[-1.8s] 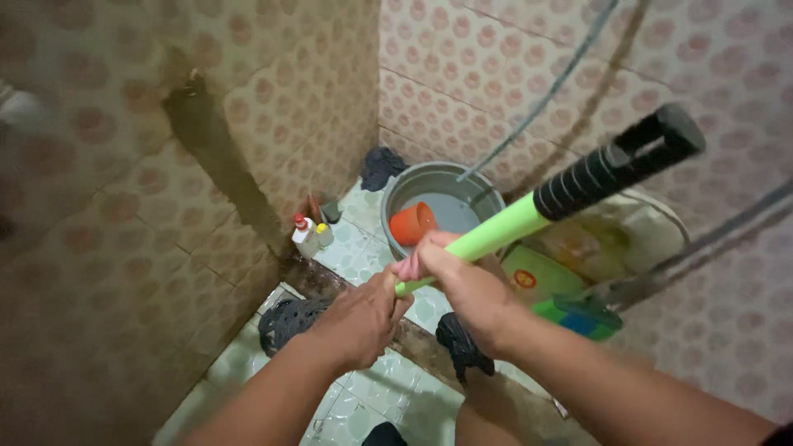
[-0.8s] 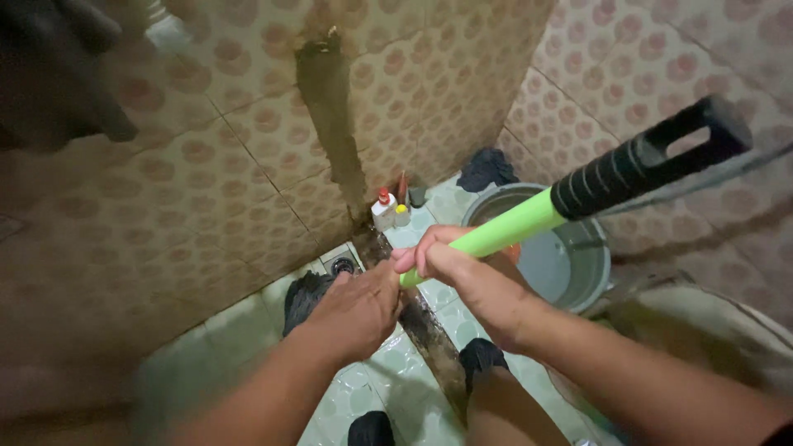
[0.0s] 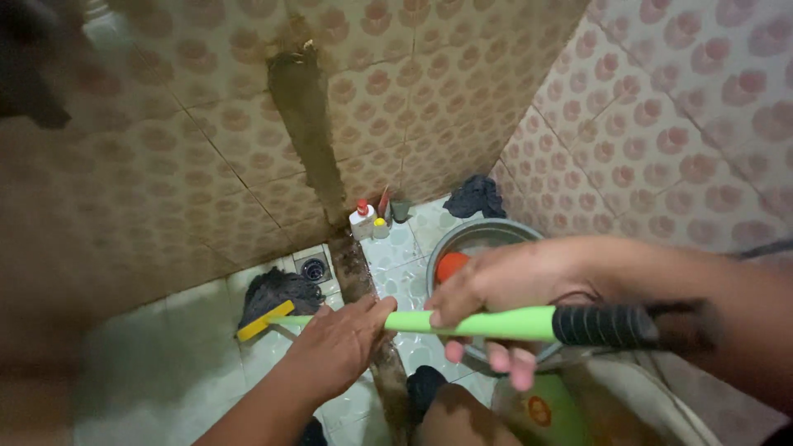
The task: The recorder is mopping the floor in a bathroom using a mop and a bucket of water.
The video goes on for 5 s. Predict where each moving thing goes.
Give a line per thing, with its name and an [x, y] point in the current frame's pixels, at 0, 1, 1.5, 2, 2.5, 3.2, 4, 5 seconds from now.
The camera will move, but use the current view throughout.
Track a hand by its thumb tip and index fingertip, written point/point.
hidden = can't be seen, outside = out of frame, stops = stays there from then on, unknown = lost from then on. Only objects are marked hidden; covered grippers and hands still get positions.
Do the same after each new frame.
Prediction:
string mop with green handle: [403, 321] [369, 335] [233, 355] [177, 371] [254, 321] [382, 276] [307, 315] [247, 343]
left hand: [391, 336]/[388, 313] [359, 355]/[353, 324] [230, 413]/[212, 361] outside/[143, 403] [247, 376]/[224, 341] [356, 299]/[334, 271] [306, 386]/[279, 357] outside/[173, 434]
right hand: [434, 313]/[445, 339] [418, 352]/[398, 338] [293, 361]/[295, 342] [224, 368]/[239, 356] [308, 310]/[300, 304] [460, 264]/[471, 267] [376, 302]/[371, 288] [314, 310]/[343, 301]

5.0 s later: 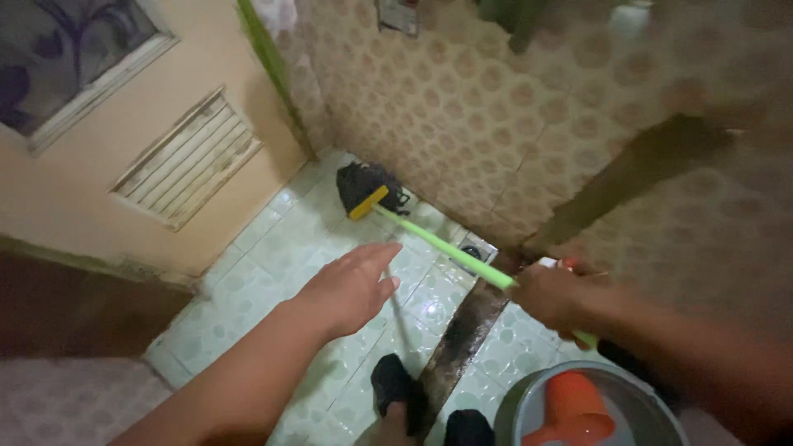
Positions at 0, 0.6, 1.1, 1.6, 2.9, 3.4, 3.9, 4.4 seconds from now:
string mop with green handle: [452, 251] [537, 318] [506, 309] [420, 268] [483, 301] [530, 341] [466, 315] [406, 290]
left hand: [393, 282]/[392, 247] [494, 297]/[491, 259] [452, 317]/[447, 278] [372, 335]/[368, 296] [470, 290]/[472, 262] [517, 322]/[518, 290] [452, 336]/[458, 307] [375, 353]/[385, 322]
right hand: [510, 288]/[530, 308] [621, 392]/[621, 376] [582, 383]/[584, 372] [479, 310]/[486, 298] [548, 339]/[561, 358] [607, 403]/[609, 410] [523, 361]/[523, 348] [442, 317]/[462, 321]

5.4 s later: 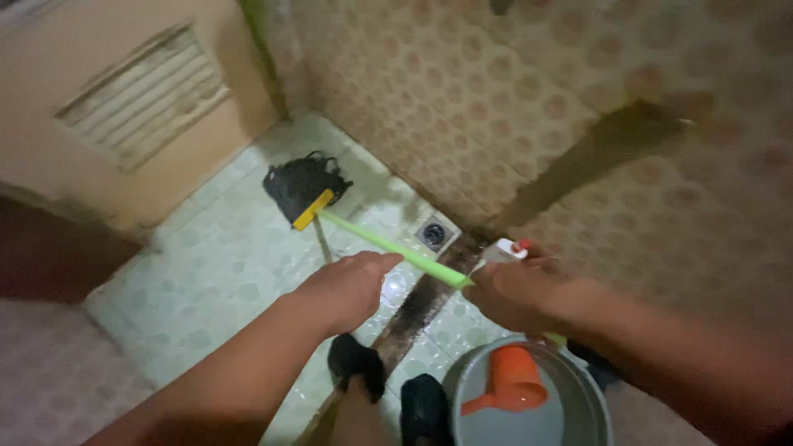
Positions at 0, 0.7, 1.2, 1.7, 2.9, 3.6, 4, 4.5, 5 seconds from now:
string mop with green handle: [411, 258] [539, 334] [554, 326] [430, 279] [405, 271] [457, 325] [471, 339] [376, 307] [287, 263]
left hand: [365, 285]/[395, 258] [543, 360]/[534, 339] [535, 340]/[529, 324] [415, 295]/[413, 277] [382, 303]/[410, 260] [445, 362]/[465, 310] [496, 368]/[481, 349] [382, 327]/[389, 299] [307, 291]/[310, 253]
right hand: [496, 307]/[494, 296] [601, 390]/[606, 394] [642, 379]/[650, 381] [477, 318]/[499, 316] [444, 296]/[459, 288] [516, 371]/[532, 355] [532, 389]/[552, 378] [417, 348]/[438, 336] [313, 289]/[346, 283]

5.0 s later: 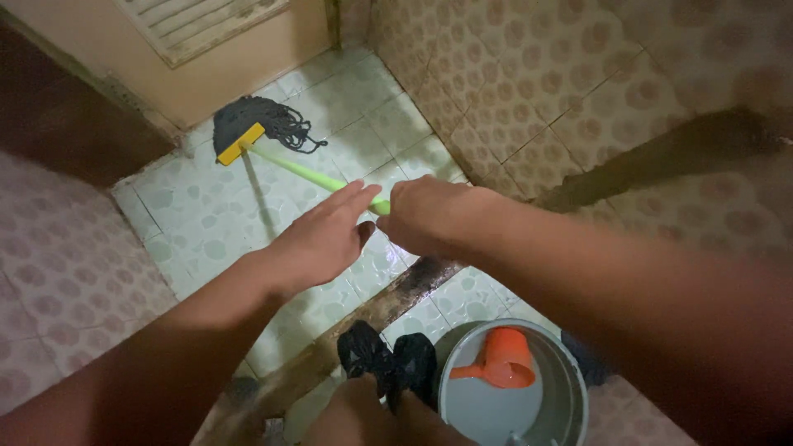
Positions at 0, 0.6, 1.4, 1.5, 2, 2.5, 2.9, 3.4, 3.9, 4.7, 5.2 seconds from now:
string mop with green handle: [353, 193] [424, 222] [570, 300] [556, 292] [422, 231] [312, 194] [340, 227] [445, 285] [464, 291] [279, 266] [231, 219]
left hand: [368, 228]/[374, 187] [445, 258]/[460, 225] [630, 363]/[619, 333] [605, 341]/[605, 315] [442, 269]/[463, 236] [348, 225]/[355, 195] [377, 268]/[385, 234] [510, 329]/[518, 286] [514, 324]/[527, 282] [345, 290]/[346, 266] [281, 254]/[282, 218]
right hand: [383, 225]/[416, 225] [480, 259]/[504, 276] [662, 372]/[671, 364] [649, 358]/[655, 352] [499, 298]/[489, 275] [383, 246]/[397, 237] [392, 261]/[425, 281] [554, 336]/[566, 327] [580, 349]/[592, 336] [372, 310]/[392, 302] [275, 253]/[312, 233]

